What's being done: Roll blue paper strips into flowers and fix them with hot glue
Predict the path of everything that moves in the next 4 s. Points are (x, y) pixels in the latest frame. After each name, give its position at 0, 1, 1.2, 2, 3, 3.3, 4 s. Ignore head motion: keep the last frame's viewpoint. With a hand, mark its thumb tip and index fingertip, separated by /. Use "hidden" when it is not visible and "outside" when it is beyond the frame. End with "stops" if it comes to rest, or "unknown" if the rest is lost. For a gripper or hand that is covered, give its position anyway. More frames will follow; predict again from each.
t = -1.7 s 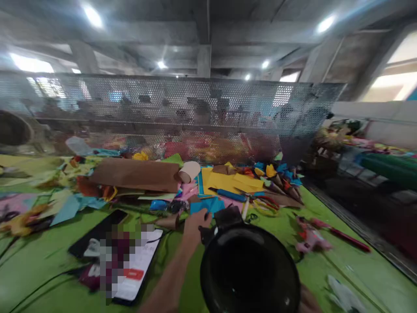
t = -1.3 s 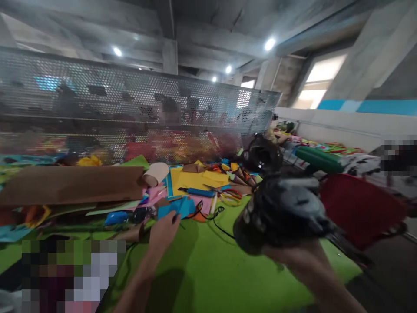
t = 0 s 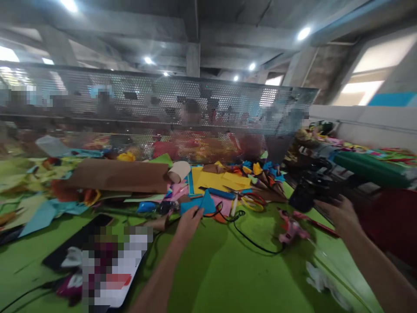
blue paper triangle: (204, 203) (198, 206) (207, 207) (207, 210) (207, 239) (208, 241) (215, 243)
left hand: (203, 208)/(198, 218) (250, 213)/(246, 204) unknown

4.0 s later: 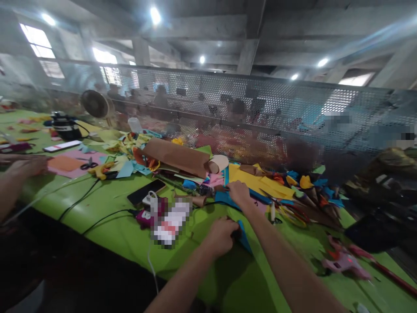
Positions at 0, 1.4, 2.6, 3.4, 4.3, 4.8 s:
left hand: (231, 238)/(240, 239) (236, 235)/(241, 237) (236, 237)/(243, 238) (228, 241)/(235, 230) (237, 248)/(239, 248) (238, 246)/(241, 249)
right hand: (225, 189)/(227, 184) (254, 250)/(250, 245) (257, 249)/(250, 246) (253, 251)/(250, 250) (252, 252)/(248, 252) (251, 247)/(251, 252)

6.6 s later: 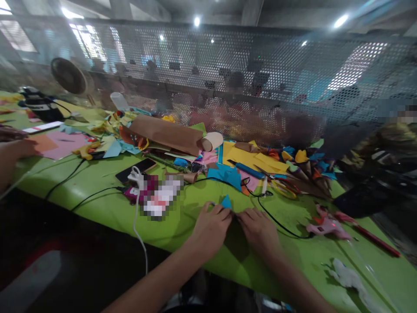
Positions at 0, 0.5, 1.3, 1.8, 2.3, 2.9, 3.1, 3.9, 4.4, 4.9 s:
left hand: (228, 224)/(235, 217) (229, 220)/(236, 212) (221, 215)/(230, 207) (225, 216)/(232, 207) (230, 211)/(234, 200) (229, 211)/(233, 200) (228, 211)/(233, 199) (229, 214)/(232, 200) (229, 214)/(232, 201) (230, 211)/(234, 198)
right hand: (241, 216)/(238, 221) (248, 218)/(241, 212) (242, 220)/(236, 213) (240, 221)/(233, 210) (239, 215)/(234, 205) (238, 216)/(235, 205) stops

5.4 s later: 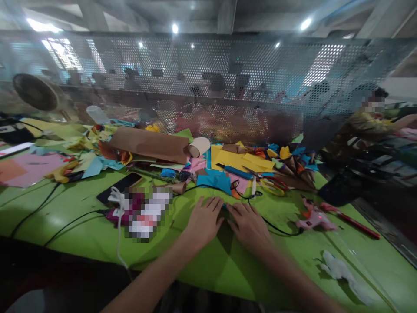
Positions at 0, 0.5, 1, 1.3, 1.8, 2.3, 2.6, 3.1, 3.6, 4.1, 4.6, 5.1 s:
blue paper triangle: (225, 205) (225, 204) (224, 207) (224, 208) (222, 202) (217, 203) (217, 206) (215, 207) (214, 206) (213, 206) (212, 205) (213, 202)
thin rolling stick: hidden hidden hidden hidden (234, 209) (226, 211) (224, 213) (224, 217) (222, 214) (222, 215) (221, 213) (222, 210)
left hand: (222, 216)/(224, 203) (222, 216)/(225, 202) (222, 215)/(225, 202) (220, 217)/(224, 202) (207, 204)/(209, 187) (215, 212)/(218, 213) (213, 212)/(216, 213) (211, 217)/(218, 213) (213, 216)/(216, 217) (213, 221)/(219, 219) (214, 226)/(222, 216) (217, 220)/(223, 207)
right hand: (230, 218)/(226, 206) (230, 217)/(226, 206) (230, 217)/(226, 206) (230, 218)/(226, 206) (238, 209)/(235, 200) (234, 213)/(231, 212) (234, 217)/(229, 216) (227, 223)/(226, 220) (229, 218)/(225, 217) (231, 216)/(226, 220) (229, 216)/(226, 215) (228, 225)/(222, 212)

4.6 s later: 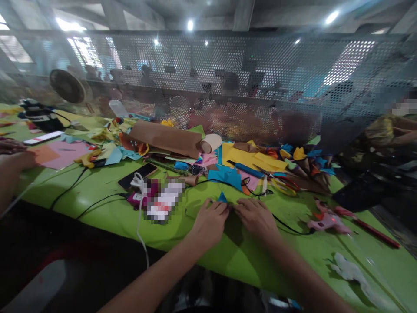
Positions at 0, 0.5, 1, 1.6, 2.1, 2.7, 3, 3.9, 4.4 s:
blue paper triangle: (223, 199) (224, 196) (226, 199) (228, 196) (227, 199) (231, 198) (225, 193) (217, 179) (240, 192)
thin rolling stick: (231, 207) (232, 204) hidden hidden hidden hidden (235, 201) (228, 198) hidden
left hand: (224, 218)/(232, 210) (227, 212)/(233, 202) (220, 210)/(227, 199) (225, 206)/(227, 194) (226, 207)/(228, 193) (225, 194)/(228, 181) (217, 189)/(220, 176) (217, 182)/(219, 181) (237, 195)/(235, 188)
right hand: (239, 210)/(235, 210) (237, 219)/(232, 206) (231, 217)/(231, 201) (228, 215)/(231, 197) (226, 217)/(230, 197) (233, 202)/(233, 191) (240, 203)/(240, 199) (239, 201)/(238, 198) (246, 197)/(242, 191)

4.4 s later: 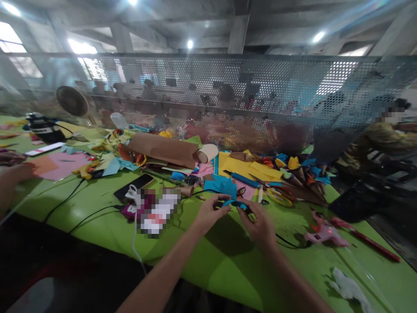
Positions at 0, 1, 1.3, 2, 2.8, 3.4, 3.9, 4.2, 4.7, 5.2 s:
blue paper triangle: (232, 203) (221, 185) (216, 190) stops
blue paper triangle: hidden hidden (219, 198) (211, 218) (218, 224) stops
thin rolling stick: hidden hidden hidden (229, 212) (226, 234) stops
left hand: (231, 207)/(230, 198) (213, 190)/(211, 183) (218, 200)/(217, 202) (210, 218)/(212, 216) (210, 237)/(218, 231) (211, 237)/(222, 234) (214, 244)/(219, 239) (218, 237)/(220, 238) stops
right hand: (239, 208)/(236, 202) (234, 196)/(235, 199) (229, 205)/(228, 203) (247, 227)/(239, 223) (234, 237)/(225, 235) (229, 245)/(225, 247) (229, 238)/(227, 241) (230, 235)/(228, 237) (233, 243)/(224, 238) (230, 238)/(227, 240)

